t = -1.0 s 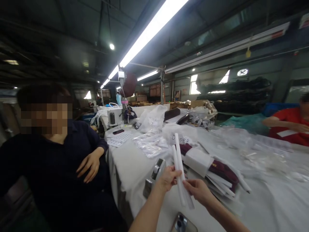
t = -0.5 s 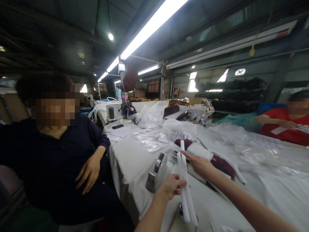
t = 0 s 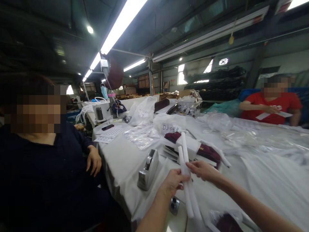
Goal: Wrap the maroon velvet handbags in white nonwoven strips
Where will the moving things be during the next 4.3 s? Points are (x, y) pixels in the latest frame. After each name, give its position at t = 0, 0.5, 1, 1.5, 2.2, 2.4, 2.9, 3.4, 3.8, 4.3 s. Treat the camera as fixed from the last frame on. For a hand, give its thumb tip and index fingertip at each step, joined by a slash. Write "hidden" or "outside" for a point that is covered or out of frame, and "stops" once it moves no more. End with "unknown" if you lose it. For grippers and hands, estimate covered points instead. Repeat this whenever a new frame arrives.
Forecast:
maroon handbag bundle with white band: (227, 223) (227, 223) (227, 223) (227, 223) (227, 223) (227, 223) (227, 223) (227, 223) (227, 223) outside
short white foam tube: (186, 182) (209, 180) (205, 198) stops
long white foam tube: (190, 177) outside outside outside outside outside outside outside hidden hidden
white nonwoven strip: hidden outside outside (301, 219) outside outside outside outside outside hidden
left hand: (191, 177)/(191, 175) (216, 178)/(211, 167) (285, 190)/(278, 192) (286, 176)/(287, 182) outside outside outside outside outside outside
right hand: (184, 161)/(188, 167) outside outside (295, 193)/(288, 192) outside outside outside outside unknown

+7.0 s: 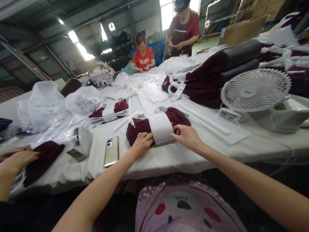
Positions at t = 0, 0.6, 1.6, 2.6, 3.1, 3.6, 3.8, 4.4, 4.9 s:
long white foam tube: (200, 116) (200, 116) (206, 118) (219, 120) (239, 141) (218, 140) (209, 139) (195, 139) (190, 132)
white nonwoven strip: (210, 119) (210, 119) (216, 119) (227, 123) (247, 146) (225, 147) (216, 144) (201, 141) (194, 136)
right hand: (170, 133)/(172, 131) (179, 127)/(177, 129) (191, 113)/(191, 113) (198, 110)/(200, 108) (211, 135)/(201, 132) (186, 135)/(179, 133) (177, 136)/(172, 136) (173, 133)/(174, 137) (186, 132)/(184, 131)

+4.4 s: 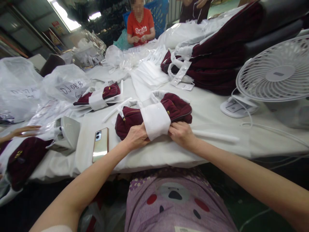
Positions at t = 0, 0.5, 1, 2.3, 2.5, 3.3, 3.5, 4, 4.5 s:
long white foam tube: (196, 133) (190, 126) (171, 131) hidden hidden hidden hidden hidden hidden
white nonwoven strip: (203, 137) (195, 130) (171, 135) (162, 132) (163, 128) hidden hidden hidden (146, 139)
left hand: (150, 137)/(150, 131) (147, 136)/(147, 137) (141, 135)/(148, 135) (144, 135)/(143, 128) (142, 136)/(144, 127) (139, 136)/(148, 132) (139, 135)/(148, 132) (139, 137)/(147, 133) (140, 138)/(146, 131)
right hand: (169, 127)/(171, 132) (186, 126)/(183, 125) (167, 128)/(170, 132) (169, 127)/(169, 128) (192, 126)/(192, 125) (175, 119)/(170, 117) (174, 120)/(171, 116) (182, 123)/(173, 117) (155, 125)/(147, 108)

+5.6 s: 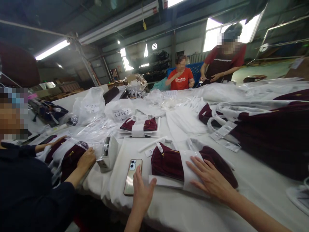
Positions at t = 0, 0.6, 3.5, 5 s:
maroon handbag bundle with white band: (192, 169) (192, 168) (197, 179) (195, 181)
white nonwoven strip: (179, 185) (179, 186) (155, 186) (155, 186)
left hand: (152, 177)/(140, 165) (160, 178)/(157, 165) (203, 219)/(197, 178) (194, 210)/(191, 176)
right hand: (191, 179)/(186, 163) (199, 183)/(194, 166) (232, 174)/(235, 165) (197, 166)/(199, 162)

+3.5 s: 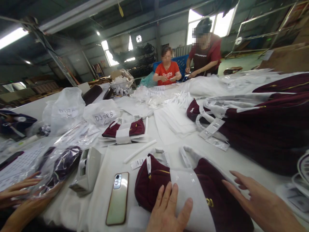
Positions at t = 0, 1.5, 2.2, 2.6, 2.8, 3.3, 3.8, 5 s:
maroon handbag bundle with white band: (188, 197) (186, 195) (185, 195) (185, 195) (183, 189) (184, 192) (186, 188) (190, 188)
white nonwoven strip: (141, 218) (141, 218) (141, 218) (141, 218) (141, 218) (141, 218) hidden (153, 210)
left hand: outside/(189, 199) (187, 229)/(181, 189) (176, 209)/(179, 195) (177, 208)/(179, 193) (174, 205)/(176, 186) (166, 210)/(171, 187) (168, 203)/(175, 180) (171, 200)/(176, 189)
right hand: (226, 184)/(227, 171) (187, 178)/(189, 170) (175, 158)/(180, 166) (180, 185)/(177, 170) (178, 181)/(175, 168) (209, 230)/outside (204, 215)/(208, 229) (209, 216)/(204, 208)

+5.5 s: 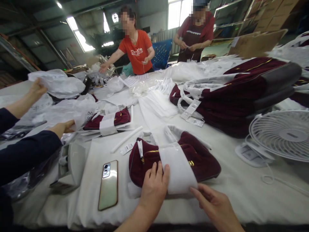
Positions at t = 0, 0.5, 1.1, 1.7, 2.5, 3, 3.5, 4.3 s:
left hand: (161, 176)/(166, 165) (164, 178)/(169, 168) (155, 177)/(166, 163) (154, 176)/(166, 162) (167, 177)/(171, 169) (168, 174)/(171, 168) (166, 175)/(171, 167) (162, 176)/(170, 166)
right hand: (190, 187)/(189, 189) (195, 175)/(193, 169) (190, 186)/(192, 186) (193, 182)/(193, 179) (170, 156)/(170, 150) (170, 155)/(174, 153) (165, 151)/(170, 152) (175, 145)/(172, 146)

